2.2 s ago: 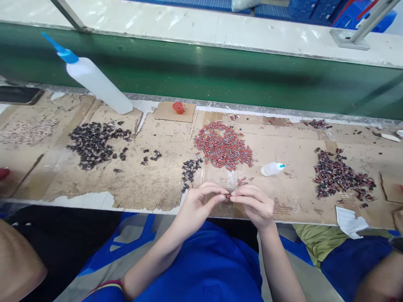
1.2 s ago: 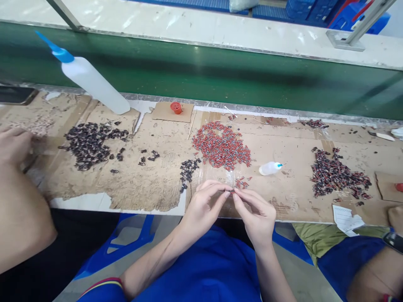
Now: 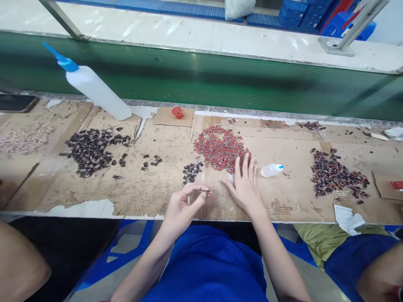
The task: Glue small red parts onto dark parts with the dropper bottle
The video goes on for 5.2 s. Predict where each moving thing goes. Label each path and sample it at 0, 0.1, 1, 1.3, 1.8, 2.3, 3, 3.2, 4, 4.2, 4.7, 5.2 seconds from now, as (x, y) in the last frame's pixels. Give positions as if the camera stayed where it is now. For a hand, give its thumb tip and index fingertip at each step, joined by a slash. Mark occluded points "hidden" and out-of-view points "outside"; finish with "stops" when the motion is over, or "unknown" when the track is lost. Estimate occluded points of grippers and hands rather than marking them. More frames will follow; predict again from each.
small dropper bottle with blue tip: (271, 170) (271, 170) (271, 170) (271, 170) (271, 170) (271, 170) (271, 170) (271, 170) (267, 183) (268, 187) (246, 189) (243, 187)
small dark part: (208, 193) (206, 193) (208, 183) (219, 185) (223, 190) (227, 193) (237, 190) (278, 186) (300, 182) stops
left hand: (206, 193)/(209, 193) (204, 193)/(207, 193) (207, 182)/(207, 179) (215, 186)/(218, 185) (217, 190)/(226, 188) (223, 192)/(229, 193) (230, 192)/(234, 187) (205, 176)/(210, 174) (216, 193)/(220, 195) (219, 193)/(221, 192) (218, 192)/(220, 190) (218, 190)/(220, 190)
right hand: (222, 180)/(236, 158) (214, 180)/(227, 158) (217, 187)/(215, 171) (220, 190)/(215, 186) (225, 192)/(221, 193) (228, 195)/(229, 199) (243, 190)/(240, 189) (277, 185)/(279, 184) (266, 185)/(263, 176) (264, 187)/(263, 183) (242, 185)/(242, 189) (240, 184)/(239, 187)

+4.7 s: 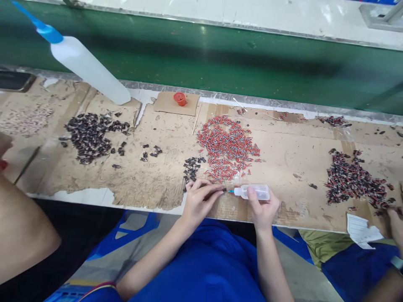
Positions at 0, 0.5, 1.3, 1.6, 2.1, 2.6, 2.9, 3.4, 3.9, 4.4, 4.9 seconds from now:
small dropper bottle with blue tip: (252, 192) (248, 190) (251, 190) (269, 183) (264, 182) stops
small dark part: (224, 190) (225, 191) (226, 191) (225, 191) (225, 191) (227, 195) (229, 200) (228, 202) (231, 204) (244, 200) (270, 196)
small red part: hidden hidden hidden hidden hidden (240, 200) (234, 199) (230, 203) (234, 206) (245, 201) hidden
left hand: (221, 190)/(223, 188) (221, 188)/(223, 189) (221, 187)/(223, 189) (221, 188)/(223, 189) (221, 189)/(224, 187) (221, 196)/(229, 193) (224, 204)/(231, 198) (228, 206)/(231, 206) (230, 208)/(235, 207) (242, 205)/(247, 203) (197, 187)/(200, 182)
right hand: (247, 186)/(247, 191) (245, 185)/(243, 188) (248, 185)/(246, 188) (263, 186)/(273, 189) (258, 200)/(264, 200) (243, 203)/(240, 202) (236, 204)/(234, 200) (231, 207)/(228, 204) (235, 208)/(232, 202) (245, 209)/(242, 203) (269, 185)/(286, 173)

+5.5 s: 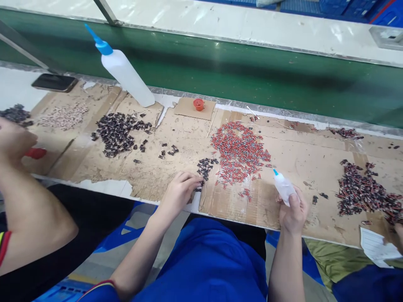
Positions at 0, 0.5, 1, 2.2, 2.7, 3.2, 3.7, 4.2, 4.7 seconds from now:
small dropper bottle with blue tip: (285, 188) (301, 197) (270, 201) (257, 199) (284, 199) (276, 190) stops
small dark part: hidden hidden (230, 200) (232, 196) (232, 197) (231, 197) (231, 198) (232, 203) (240, 206)
left hand: (197, 181)/(204, 180) (209, 190)/(211, 192) (231, 204)/(232, 197) (229, 198)/(232, 195) (229, 198)/(232, 196) (228, 198)/(231, 195) (228, 197)/(230, 197) (227, 201)/(230, 202) (236, 208)/(238, 199)
right hand: (289, 193)/(283, 185) (308, 196)/(296, 191) (269, 197)/(265, 196) (253, 194)/(250, 195) (278, 194)/(282, 194) (255, 198)/(253, 195) (240, 200)/(238, 202) (234, 200)/(236, 206) (242, 205)/(244, 203)

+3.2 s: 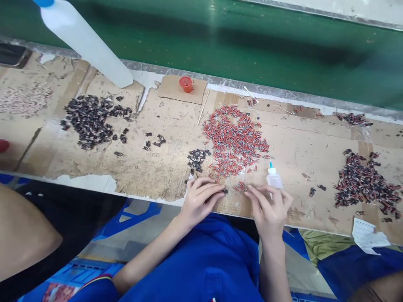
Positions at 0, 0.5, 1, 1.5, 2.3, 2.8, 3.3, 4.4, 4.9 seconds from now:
small dropper bottle with blue tip: (274, 179) (274, 179) (274, 179) (274, 179) (274, 179) (274, 179) (274, 179) (247, 195) (248, 192)
small dark part: (225, 191) (226, 192) (230, 198) (237, 200) (238, 201) (246, 203) hidden (313, 193) (313, 193)
small dark part: hidden hidden hidden hidden hidden hidden (190, 177) (220, 189) (220, 189)
small red part: hidden (232, 192) (227, 197) (235, 200) (236, 204) (245, 206) hidden hidden hidden
left hand: (222, 192)/(225, 189) (222, 192)/(224, 192) (220, 198)/(223, 198) (230, 205)/(231, 196) (235, 210)/(233, 200) (244, 212)/(241, 199) (188, 183)/(193, 181) (217, 191)/(219, 188) (217, 190)/(219, 189)
right hand: (251, 192)/(249, 189) (234, 196)/(233, 197) (228, 197)/(230, 202) (236, 201)/(239, 198) (237, 211)/(236, 205) (244, 211)/(242, 208) (283, 189)/(295, 181) (238, 192)/(240, 190) (241, 188)/(240, 188)

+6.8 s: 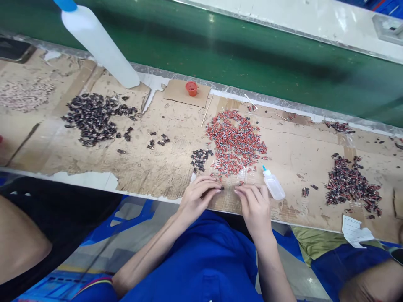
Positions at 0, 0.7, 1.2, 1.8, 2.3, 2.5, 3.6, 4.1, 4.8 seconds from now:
small dropper bottle with blue tip: (273, 185) (273, 185) (273, 185) (273, 185) (273, 185) (273, 185) (274, 191) (264, 195) (250, 190)
small dark part: (222, 188) (231, 195) (232, 197) (234, 196) (234, 198) (252, 197) (309, 193) stops
small red part: (236, 189) (233, 195) (233, 196) (235, 194) (236, 197) (254, 197) hidden hidden hidden
left hand: (220, 190)/(224, 189) (230, 198)/(234, 196) (231, 200)/(235, 197) (233, 200)/(237, 196) (233, 202)/(237, 200) (245, 201)/(250, 193) (210, 186)/(224, 184) (223, 190)/(226, 184) (220, 188)/(224, 185)
right hand: (237, 191)/(232, 191) (234, 196)/(233, 195) (234, 198)/(233, 194) (236, 199)/(233, 195) (237, 203)/(235, 196) (257, 202)/(257, 197) (266, 192)/(272, 185) (256, 194)/(257, 189) (245, 186)/(245, 188)

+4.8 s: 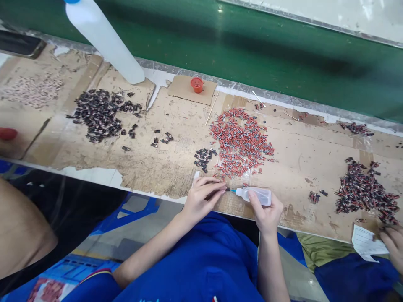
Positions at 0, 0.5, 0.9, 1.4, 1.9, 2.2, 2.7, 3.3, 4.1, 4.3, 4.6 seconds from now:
small dropper bottle with blue tip: (254, 195) (254, 195) (269, 197) (282, 190) stops
small dark part: (228, 190) (228, 190) (227, 190) (227, 190) (227, 191) (228, 191) (229, 192) (236, 197) (240, 201) stops
small red part: hidden hidden hidden hidden hidden hidden (243, 188) (242, 197) (241, 199) stops
left hand: (223, 190)/(227, 187) (223, 190)/(227, 187) (223, 190)/(226, 187) (223, 191)/(227, 188) (225, 191)/(227, 189) (225, 191)/(227, 191) (227, 191)/(229, 191) (234, 199)/(237, 197) (239, 203)/(244, 203) (242, 206)/(244, 203) (242, 206)/(244, 204)
right hand: (248, 190)/(248, 191) (249, 192)/(248, 192) (266, 194)/(265, 192) (270, 190)/(284, 187) (245, 192)/(243, 193) (244, 193)/(240, 190) (250, 194)/(241, 188) (244, 199)/(243, 196) (242, 201)/(240, 197) (243, 203)/(241, 199) (243, 204)/(241, 200)

